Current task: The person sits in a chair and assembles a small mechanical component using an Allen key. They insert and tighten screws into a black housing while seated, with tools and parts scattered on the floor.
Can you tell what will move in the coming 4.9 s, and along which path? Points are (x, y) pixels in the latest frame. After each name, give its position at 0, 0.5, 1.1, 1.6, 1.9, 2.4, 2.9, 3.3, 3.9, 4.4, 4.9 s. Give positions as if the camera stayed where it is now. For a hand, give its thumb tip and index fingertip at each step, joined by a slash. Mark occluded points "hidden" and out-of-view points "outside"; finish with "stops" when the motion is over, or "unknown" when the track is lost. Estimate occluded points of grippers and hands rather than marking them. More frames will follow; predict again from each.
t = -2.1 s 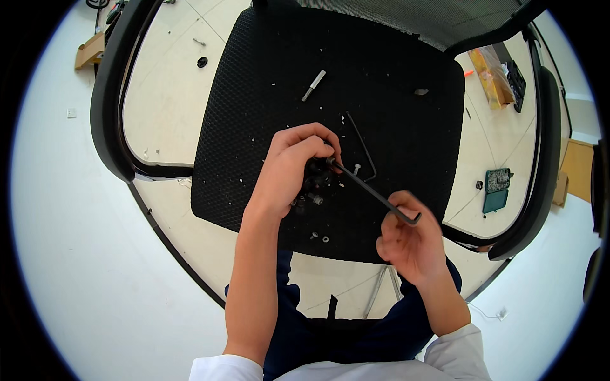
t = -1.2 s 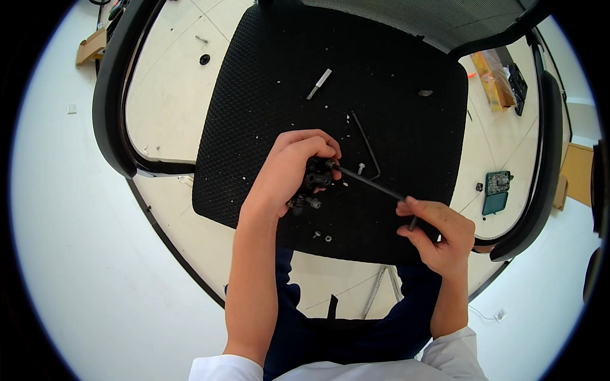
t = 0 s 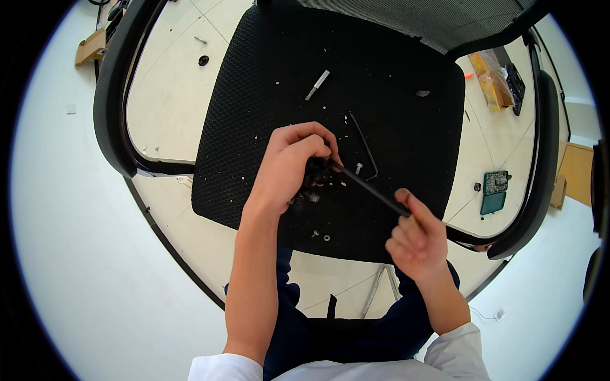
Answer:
black mechanical housing: (311, 176) (320, 174) (322, 154) (316, 150) (318, 161) (320, 179) (312, 176) (319, 170) (322, 171) (327, 176) (324, 152)
large black Allen key: (376, 193) (387, 176) (383, 156) (380, 154) (381, 165) (382, 190) (369, 205) (382, 197) (378, 189) (390, 186) (380, 165)
left hand: (327, 148)/(337, 153) (332, 138)/(342, 148) (333, 122)/(341, 129) (331, 121)/(337, 128) (332, 132)/(337, 141) (334, 146)/(342, 155) (331, 151)/(334, 165) (342, 143)/(345, 161) (339, 142)/(343, 152) (339, 145)/(345, 152) (336, 121)/(343, 129)
right hand: (418, 193)/(409, 205) (414, 199)/(406, 170) (420, 155)/(405, 144) (411, 165)/(391, 156) (420, 181)/(398, 169) (419, 199)/(398, 191) (384, 249)/(382, 221) (395, 225)/(401, 212) (404, 211)/(391, 189) (421, 203)/(401, 186) (420, 175)/(400, 172)

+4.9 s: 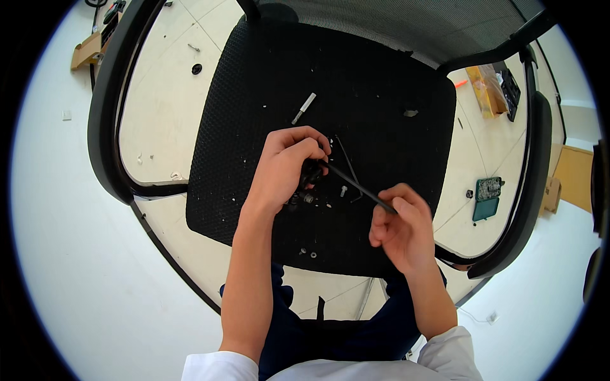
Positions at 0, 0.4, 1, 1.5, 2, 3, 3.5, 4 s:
black mechanical housing: (308, 177) (312, 175) (315, 189) (301, 187) (305, 186) (312, 177) (332, 166) (345, 188)
large black Allen key: (362, 190) (370, 186) (370, 196) (383, 216) (364, 223) (368, 209) (403, 188) (414, 213)
left hand: (320, 147)/(327, 153) (324, 144)/(333, 151) (327, 164)/(333, 170) (305, 156)/(316, 160) (315, 155)/(326, 162) (311, 144)/(323, 149) (328, 133)/(341, 132) (346, 158)/(357, 157)
right hand: (400, 200)/(381, 196) (386, 204)/(379, 184) (390, 207)/(385, 231) (429, 221)/(418, 250) (405, 224)/(403, 251) (398, 212)/(394, 233) (412, 192)/(403, 181) (379, 212)/(385, 206)

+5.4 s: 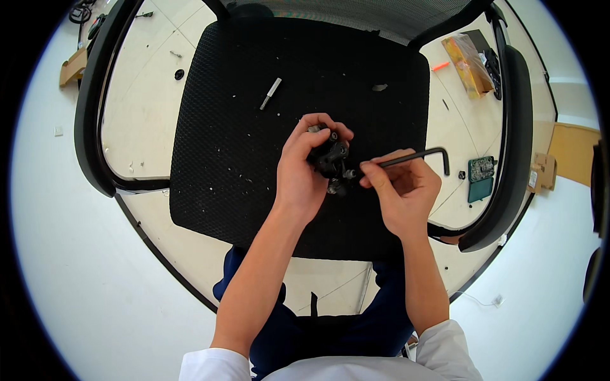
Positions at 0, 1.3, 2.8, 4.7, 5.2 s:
black mechanical housing: (331, 159) (335, 166) (346, 172) stops
large black Allen key: (406, 158) (389, 143) (392, 150) (390, 147) (393, 154)
left hand: (324, 129)/(332, 125) outside/(491, 362) (350, 183)/(347, 158) (354, 179)/(347, 153) (351, 184)/(345, 156)
right hand: (367, 166)/(371, 163) (365, 149)/(369, 148) (371, 158)/(375, 152) (373, 156)/(376, 147) (371, 155)/(371, 146)

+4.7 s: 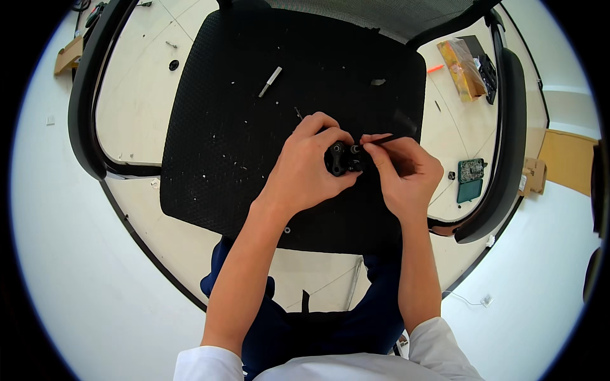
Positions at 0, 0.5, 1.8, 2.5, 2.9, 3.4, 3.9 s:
black mechanical housing: (343, 158) (341, 160) (341, 183) (339, 174) (330, 165) (330, 165) (335, 164)
large black Allen key: (388, 139) (392, 146) (406, 153) (397, 159) (373, 169) (383, 174) (392, 166)
left hand: (350, 171)/(345, 145) (347, 176)/(342, 147) (349, 212)/(354, 183) (343, 186)/(339, 167) (330, 177)/(328, 160) (335, 174)/(330, 158) (339, 175)/(335, 158)
right hand: (372, 148)/(374, 139) (369, 147)/(370, 138) (429, 144)/(435, 125) (424, 162)/(439, 174) (399, 175)/(390, 165) (422, 171)/(396, 168) (424, 163)/(393, 169)

